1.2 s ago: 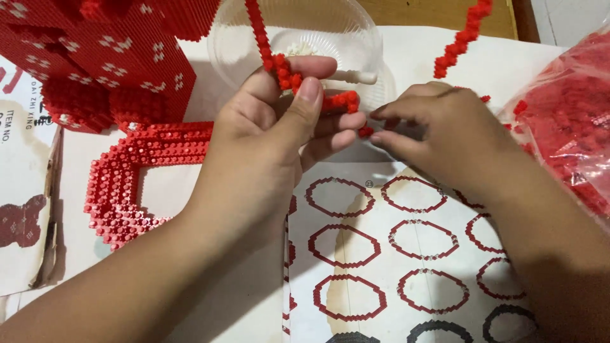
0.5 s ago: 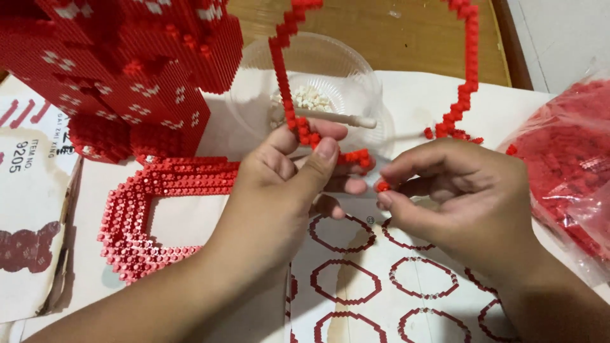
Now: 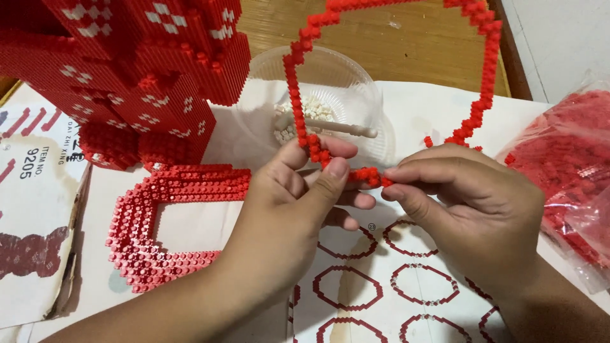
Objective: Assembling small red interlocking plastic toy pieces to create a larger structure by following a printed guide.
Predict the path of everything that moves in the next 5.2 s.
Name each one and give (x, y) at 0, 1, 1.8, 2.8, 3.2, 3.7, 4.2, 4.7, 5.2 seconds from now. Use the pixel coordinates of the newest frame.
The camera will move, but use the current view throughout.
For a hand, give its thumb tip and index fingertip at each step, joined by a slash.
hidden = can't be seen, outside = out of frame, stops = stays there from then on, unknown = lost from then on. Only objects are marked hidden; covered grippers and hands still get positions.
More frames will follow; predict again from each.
open ring of red bricks: (303, 139) (307, 149) (305, 142) (296, 132) (283, 124) (290, 126) (292, 129) (294, 131) (296, 133)
left hand: (344, 162)/(349, 153) (349, 169)/(351, 163) (351, 169)/(354, 157) (338, 154)/(345, 143) (328, 145)/(332, 137) (331, 146)/(340, 138) (333, 150)/(339, 143) (335, 152)/(343, 142) (336, 151)/(345, 141)
right hand: (387, 185)/(395, 173) (380, 190)/(385, 176) (391, 195)/(398, 180) (389, 193)/(398, 142) (387, 259)/(390, 234) outside/(335, 299) outside/(332, 310) outside/(338, 310) outside/(335, 303)

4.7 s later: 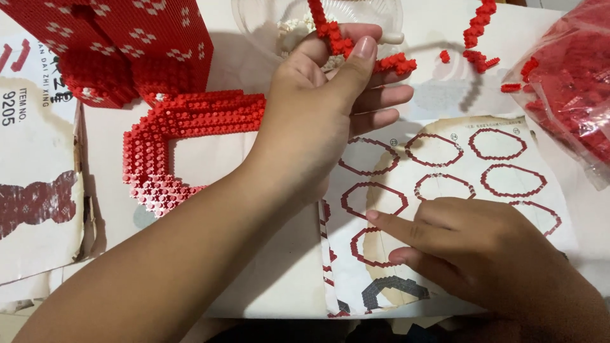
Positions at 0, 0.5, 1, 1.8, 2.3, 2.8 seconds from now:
open ring of red bricks: (322, 29) (323, 31) (327, 34) (329, 33) (308, 22) (315, 23)
left hand: (373, 44)/(374, 40) (373, 43)/(375, 39) (375, 49)/(378, 44) (376, 46)/(381, 45) (356, 34)/(356, 34) (362, 40)/(361, 39)
right hand: (399, 256)/(369, 220) (389, 258)/(362, 217) (385, 261)/(362, 215) (404, 257)/(383, 223) (453, 100)/(479, 109) (525, 55)/(509, 65)

